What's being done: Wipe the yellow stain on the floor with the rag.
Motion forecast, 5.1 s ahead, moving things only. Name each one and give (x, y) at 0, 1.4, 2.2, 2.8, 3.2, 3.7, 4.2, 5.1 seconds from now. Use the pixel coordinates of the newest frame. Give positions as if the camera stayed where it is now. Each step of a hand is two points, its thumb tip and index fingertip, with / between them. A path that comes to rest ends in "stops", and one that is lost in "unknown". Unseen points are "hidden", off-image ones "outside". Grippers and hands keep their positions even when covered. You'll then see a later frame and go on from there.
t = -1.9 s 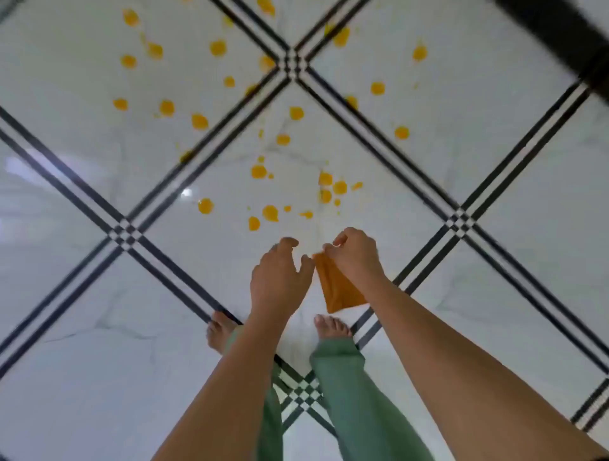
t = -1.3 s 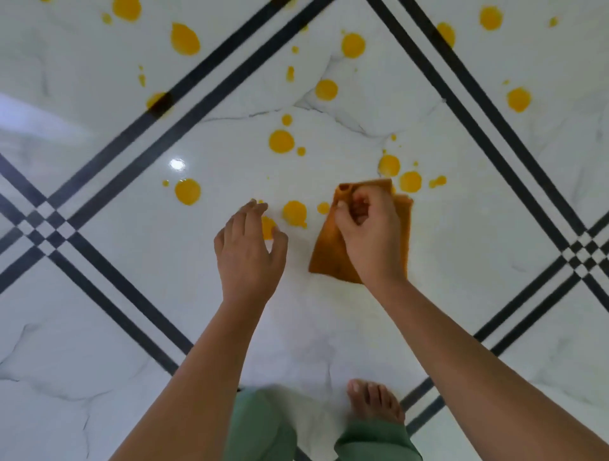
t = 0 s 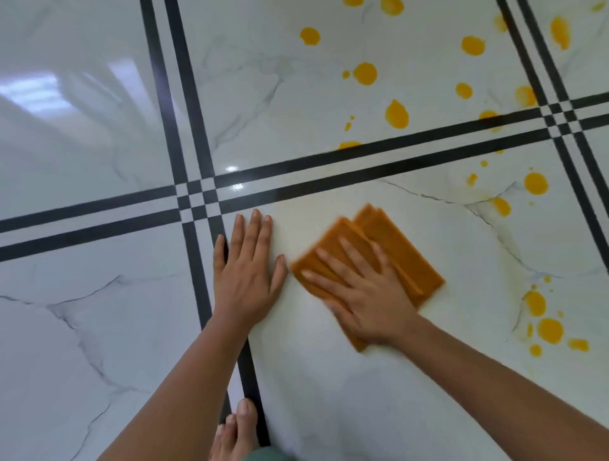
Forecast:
orange rag: (367, 276) (564, 321) (582, 309) outside outside outside outside outside
left hand: (281, 254)/(264, 215) (473, 293)/(466, 246) (582, 304)/(560, 249) outside outside outside outside outside
right hand: (324, 294)/(307, 261) (518, 303)/(519, 268) outside outside outside outside outside outside

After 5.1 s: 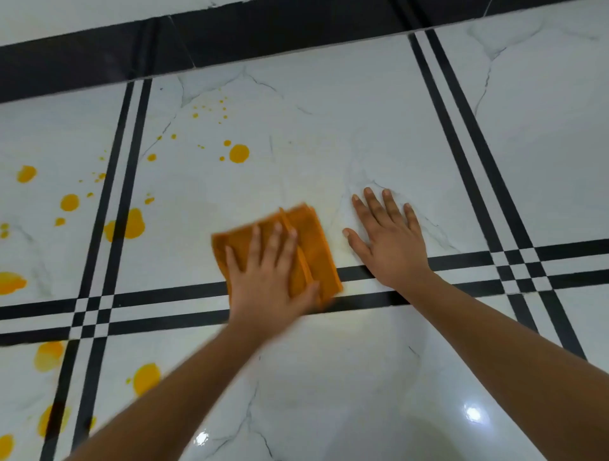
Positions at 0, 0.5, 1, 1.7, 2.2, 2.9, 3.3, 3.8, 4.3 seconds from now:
orange rag: (277, 260) (260, 287) (225, 257) (190, 127) (194, 112) (164, 167) (176, 209) (155, 222) (138, 207)
left hand: (318, 279)/(291, 226) (292, 302)/(277, 248) (264, 265)/(238, 221) (217, 106)/(183, 96) (226, 101)/(197, 86) (200, 155)/(167, 140) (183, 206)/(139, 189) (114, 251)/(78, 241) (87, 269)/(63, 260)
right hand: (350, 230)/(357, 190) (350, 231)/(357, 193) (306, 202)/(318, 178) (259, 114)/(259, 101) (263, 118)/(268, 112) (261, 113)/(260, 100) (171, 194)/(196, 174) (138, 197)/(115, 166) (122, 217)/(109, 186)

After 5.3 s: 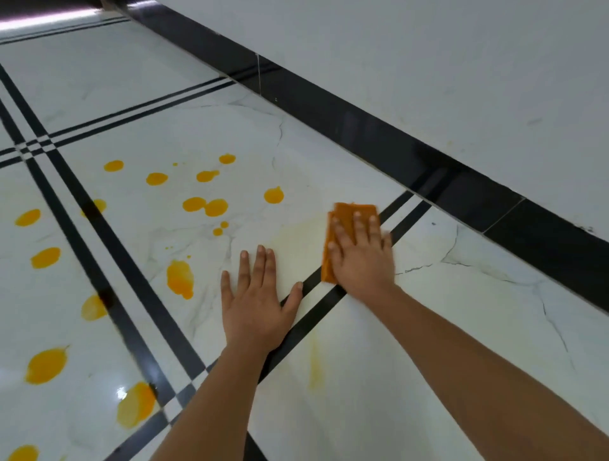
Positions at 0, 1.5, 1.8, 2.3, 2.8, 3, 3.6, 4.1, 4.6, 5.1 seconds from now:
orange rag: (353, 243) (288, 317) (310, 341) outside outside outside outside outside outside outside
left hand: (298, 281)/(267, 242) (226, 392)/(202, 325) outside/(164, 417) outside outside outside outside outside outside outside
right hand: (330, 241)/(334, 214) (270, 324)/(270, 281) (292, 348)/(294, 300) outside outside outside outside outside outside outside

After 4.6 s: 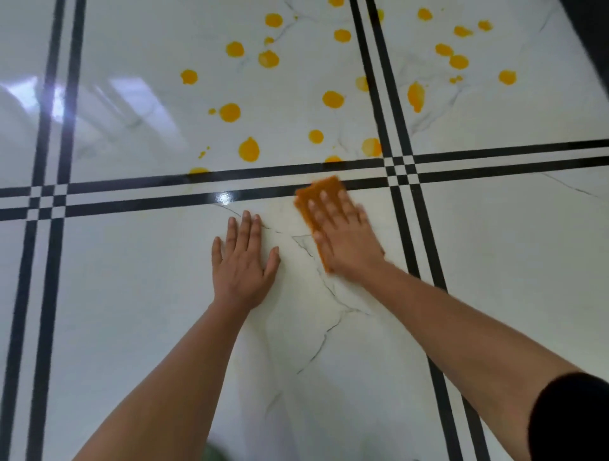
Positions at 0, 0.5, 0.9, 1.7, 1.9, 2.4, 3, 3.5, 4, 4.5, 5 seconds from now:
orange rag: (332, 223) (293, 232) (290, 205) (309, 191) (295, 145) (221, 148) (227, 151) (235, 164) (311, 114) (391, 137) (426, 111)
left hand: (275, 248)/(253, 213) (231, 238)/(213, 204) (220, 227)/(197, 196) (221, 203)/(203, 174) (197, 179)/(178, 154) (157, 169)/(145, 140) (153, 188)/(138, 157) (170, 174)/(158, 141) (248, 139)/(240, 109) (308, 123)/(296, 98) (343, 101)/(332, 74)
right hand: (317, 227)/(315, 196) (277, 242)/(268, 215) (273, 210)/(278, 192) (278, 182)/(295, 152) (266, 137)/(268, 109) (196, 148)/(195, 123) (204, 147)/(205, 119) (217, 171)/(206, 145) (292, 113)/(291, 89) (372, 129)/(383, 108) (411, 96)/(428, 81)

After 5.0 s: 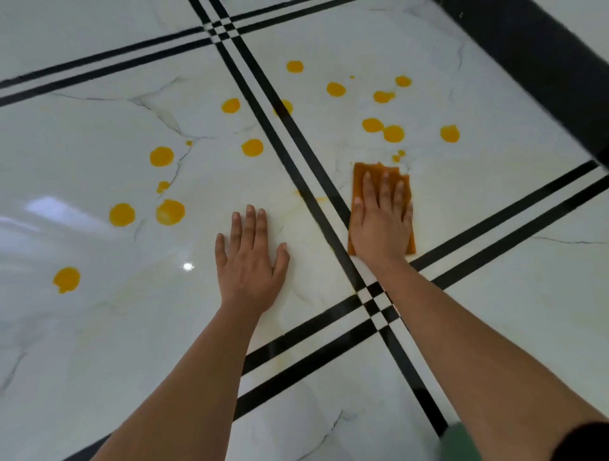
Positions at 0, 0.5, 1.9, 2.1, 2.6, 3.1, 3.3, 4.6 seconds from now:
orange rag: (382, 209) (319, 216) (300, 326) (299, 298) (346, 171) (402, 146) (407, 122) (449, 156)
left hand: (281, 245)/(255, 207) (257, 261)/(230, 228) (290, 319)/(240, 292) (332, 285)/(285, 267) (372, 170)/(356, 138) (425, 151)/(410, 124) (430, 126)/(420, 97) (473, 162)/(467, 133)
right hand: (358, 198)/(370, 172) (296, 225)/(288, 194) (342, 273)/(337, 239) (377, 248)/(365, 222) (431, 175)/(429, 157) (486, 150)/(487, 135) (499, 155)/(501, 140) (500, 156)/(502, 144)

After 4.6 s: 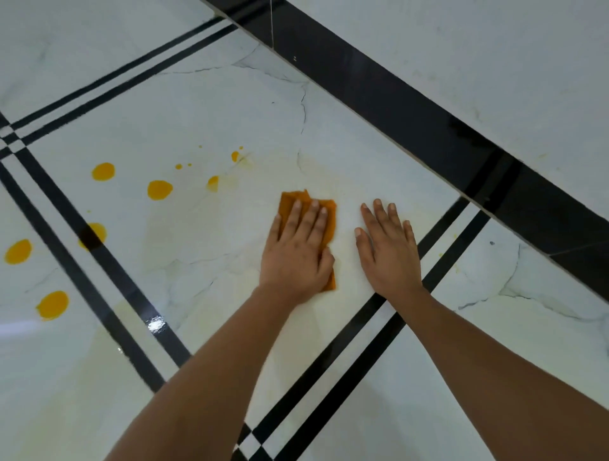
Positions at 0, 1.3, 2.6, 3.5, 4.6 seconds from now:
orange rag: (305, 240) hidden hidden hidden (67, 152)

